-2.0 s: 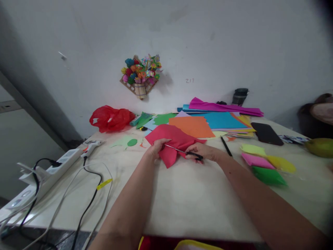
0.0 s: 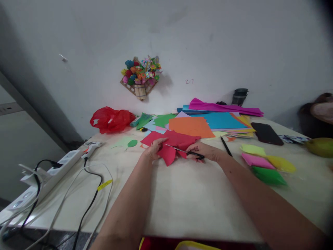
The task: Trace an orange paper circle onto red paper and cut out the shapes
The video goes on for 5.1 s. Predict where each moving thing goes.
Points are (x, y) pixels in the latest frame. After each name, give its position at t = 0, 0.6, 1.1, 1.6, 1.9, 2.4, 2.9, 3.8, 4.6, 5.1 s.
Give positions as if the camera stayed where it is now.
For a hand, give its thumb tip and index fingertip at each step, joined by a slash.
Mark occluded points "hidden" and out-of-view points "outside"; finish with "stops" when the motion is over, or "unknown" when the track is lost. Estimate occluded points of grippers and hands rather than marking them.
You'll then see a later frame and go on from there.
red paper sheet: (173, 139) (171, 138) (169, 135) (170, 133) (171, 134) (175, 136) (176, 137) (174, 140) (174, 131) (168, 134)
right hand: (187, 157)/(187, 158) (185, 158)/(182, 151) (188, 155)/(180, 147) (189, 153)/(184, 153) (189, 152)/(191, 155) (189, 150)/(193, 154) (189, 152)/(193, 155) (187, 155)/(185, 157) (185, 160)/(183, 160) (190, 156)/(190, 157)

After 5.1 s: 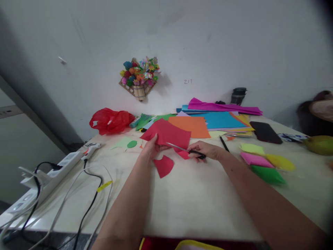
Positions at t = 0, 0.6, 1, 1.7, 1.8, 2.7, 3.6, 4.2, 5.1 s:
red paper sheet: (168, 134) (161, 128) (158, 125) (164, 128) (165, 128) (160, 126) (165, 127) (166, 128) (167, 135)
black-handled scissors: (187, 151) (192, 148) (200, 140) (190, 149) (190, 149) (202, 142) (193, 143) (195, 144) (192, 147)
small rectangular red paper scrap: hidden hidden hidden hidden (174, 148) (172, 157) stops
left hand: (158, 134)/(164, 134) (148, 130)/(158, 128) (144, 131)/(154, 127) (150, 131)/(159, 130) (150, 132)/(159, 130) (146, 131)/(153, 127) (151, 132)/(160, 129) (151, 132)/(159, 128) (168, 136)/(165, 135)
right hand: (189, 156)/(189, 157) (194, 151)/(191, 153) (202, 142)/(201, 147) (192, 151)/(189, 152) (191, 153)/(189, 152) (204, 145)/(207, 151) (196, 146)/(194, 149) (195, 147)/(194, 149) (192, 152)/(191, 151)

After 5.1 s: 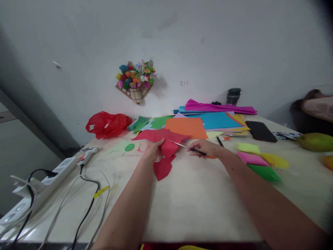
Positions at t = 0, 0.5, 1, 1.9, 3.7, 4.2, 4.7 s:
red paper sheet: (164, 137) (162, 136) (165, 138) (170, 136) (166, 134) (168, 132) (169, 132)
black-handled scissors: (189, 149) (186, 149) (185, 148) (183, 146) (183, 143) stops
left hand: (165, 138)/(163, 137) (166, 139)/(165, 137) (166, 140)/(163, 139) (167, 138)/(165, 135) (169, 141)/(168, 139) (171, 146)/(166, 138) (171, 143)/(166, 137)
right hand: (190, 153)/(188, 153) (189, 151)/(195, 155) (187, 150)/(187, 154) (185, 149)/(189, 154) (184, 146)/(186, 151) (181, 146)/(184, 149) (180, 146)/(181, 148)

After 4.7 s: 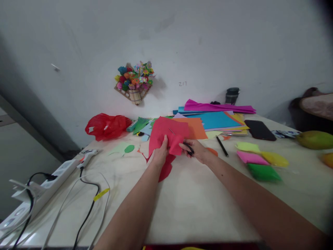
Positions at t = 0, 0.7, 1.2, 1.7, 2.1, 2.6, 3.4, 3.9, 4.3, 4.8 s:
red paper sheet: (169, 133) (168, 137) (168, 138) stops
left hand: (171, 144)/(165, 138) (159, 135)/(159, 133) unknown
right hand: (179, 146)/(181, 148) (179, 150)/(185, 153) (175, 151)/(184, 148) (176, 150)/(180, 151) (181, 147)/(183, 152) (183, 146)/(181, 151) (181, 148)/(186, 153) (181, 148)/(178, 148) stops

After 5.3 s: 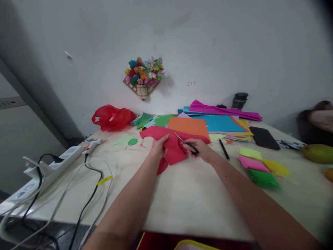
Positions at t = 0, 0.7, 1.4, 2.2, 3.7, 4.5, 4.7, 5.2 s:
red paper sheet: (172, 138) (172, 137) (172, 137) (177, 133) stops
left hand: (169, 135)/(166, 133) (169, 135)/(166, 133) (161, 132)/(161, 133) (167, 133)/(166, 133) (170, 134)/(168, 135) stops

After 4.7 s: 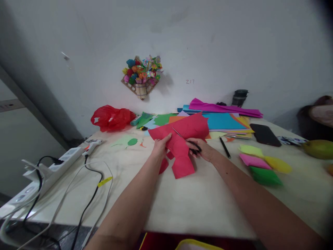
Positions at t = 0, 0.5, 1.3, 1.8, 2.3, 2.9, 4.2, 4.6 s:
red paper sheet: (178, 133) (179, 133) (180, 134) (181, 134) (182, 139) (176, 143) (164, 141) (183, 148)
black-handled scissors: (185, 140) (185, 140) (184, 141) (184, 141) (184, 140) (186, 140) (190, 134) (192, 142)
left hand: (172, 134)/(170, 133) (172, 135)/(170, 134) (171, 134)/(169, 133) (173, 135)/(172, 135) (177, 138)/(175, 137) (162, 133)/(160, 134) (162, 135)/(160, 136) (166, 139)/(164, 138)
right hand: (187, 143)/(186, 147) (187, 143)/(186, 146) (184, 145)/(184, 146) (184, 144)/(183, 145) (185, 144)/(184, 145) (186, 143)/(186, 144) (204, 132)/(183, 139) (192, 144)/(192, 148)

